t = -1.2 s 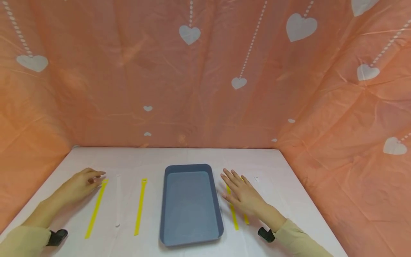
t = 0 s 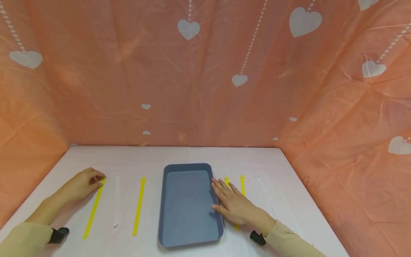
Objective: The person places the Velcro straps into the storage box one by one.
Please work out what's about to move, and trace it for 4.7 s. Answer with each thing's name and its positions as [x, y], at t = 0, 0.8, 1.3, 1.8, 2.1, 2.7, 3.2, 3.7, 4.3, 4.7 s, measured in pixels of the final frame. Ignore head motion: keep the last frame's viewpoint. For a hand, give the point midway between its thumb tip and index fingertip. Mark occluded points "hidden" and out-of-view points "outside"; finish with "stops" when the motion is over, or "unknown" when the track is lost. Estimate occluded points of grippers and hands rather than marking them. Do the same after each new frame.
yellow Velcro strap: [95, 208] [95, 209] [96, 209] [96, 208] [95, 206] [93, 193] [106, 186] [130, 190] [166, 193] [183, 198]
left hand: [100, 182] [100, 183] [101, 180] [99, 177] [99, 174] [97, 163] [108, 157] [131, 159] [163, 166] [182, 171]

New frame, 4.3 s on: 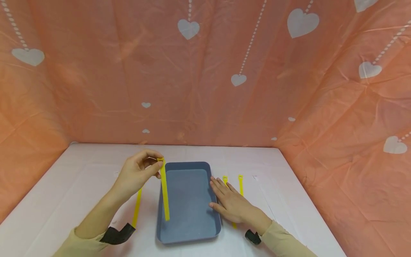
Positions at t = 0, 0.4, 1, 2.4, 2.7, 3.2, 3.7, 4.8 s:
yellow Velcro strap: [164, 189] [182, 195] [198, 199] [207, 204] stops
left hand: [162, 163] [180, 169] [194, 171] [202, 179] [203, 179] [203, 178] [203, 177] [183, 155]

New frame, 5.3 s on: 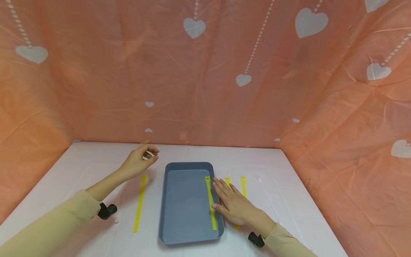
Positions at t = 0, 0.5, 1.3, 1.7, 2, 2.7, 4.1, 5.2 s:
yellow Velcro strap: [140, 203] [140, 203] [140, 203] [142, 202] [142, 203] [143, 204] [151, 194] [182, 180]
left hand: [155, 156] [143, 166] [143, 180] [143, 180] [143, 180] [144, 178] [148, 164] [170, 151]

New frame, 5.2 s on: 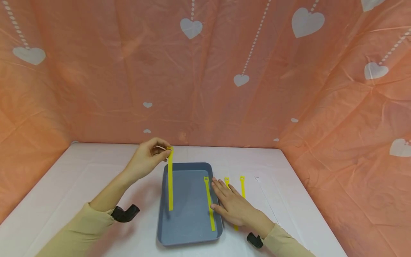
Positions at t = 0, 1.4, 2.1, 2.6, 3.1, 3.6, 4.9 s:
yellow Velcro strap: [170, 178] [200, 199] [202, 206] stops
left hand: [168, 151] [194, 172] [197, 179] [198, 180] [198, 179] [198, 178] [168, 160]

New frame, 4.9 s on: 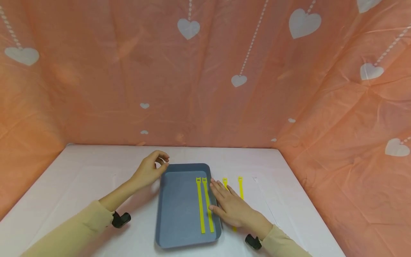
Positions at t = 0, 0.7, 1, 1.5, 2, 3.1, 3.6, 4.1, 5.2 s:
white Velcro strap: [113, 184] [113, 184] [113, 184] [113, 184] [113, 184] [118, 198] [117, 198] [117, 197] [126, 192]
left hand: [166, 161] [132, 159] [119, 160] [111, 165] [112, 173] [112, 176] [112, 176] [112, 173] [128, 168]

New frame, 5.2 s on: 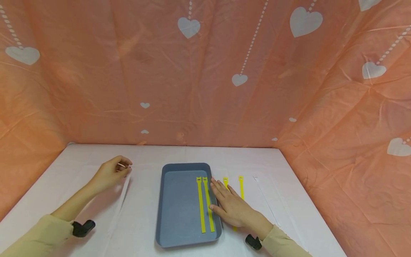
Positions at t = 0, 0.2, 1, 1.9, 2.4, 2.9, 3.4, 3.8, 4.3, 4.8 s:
white Velcro strap: [123, 194] [127, 193] [142, 192] [165, 192] [178, 196] [186, 200] [190, 200] [192, 204] stops
left hand: [128, 167] [133, 166] [147, 161] [163, 159] [176, 165] [183, 170] [185, 173] [188, 177] stops

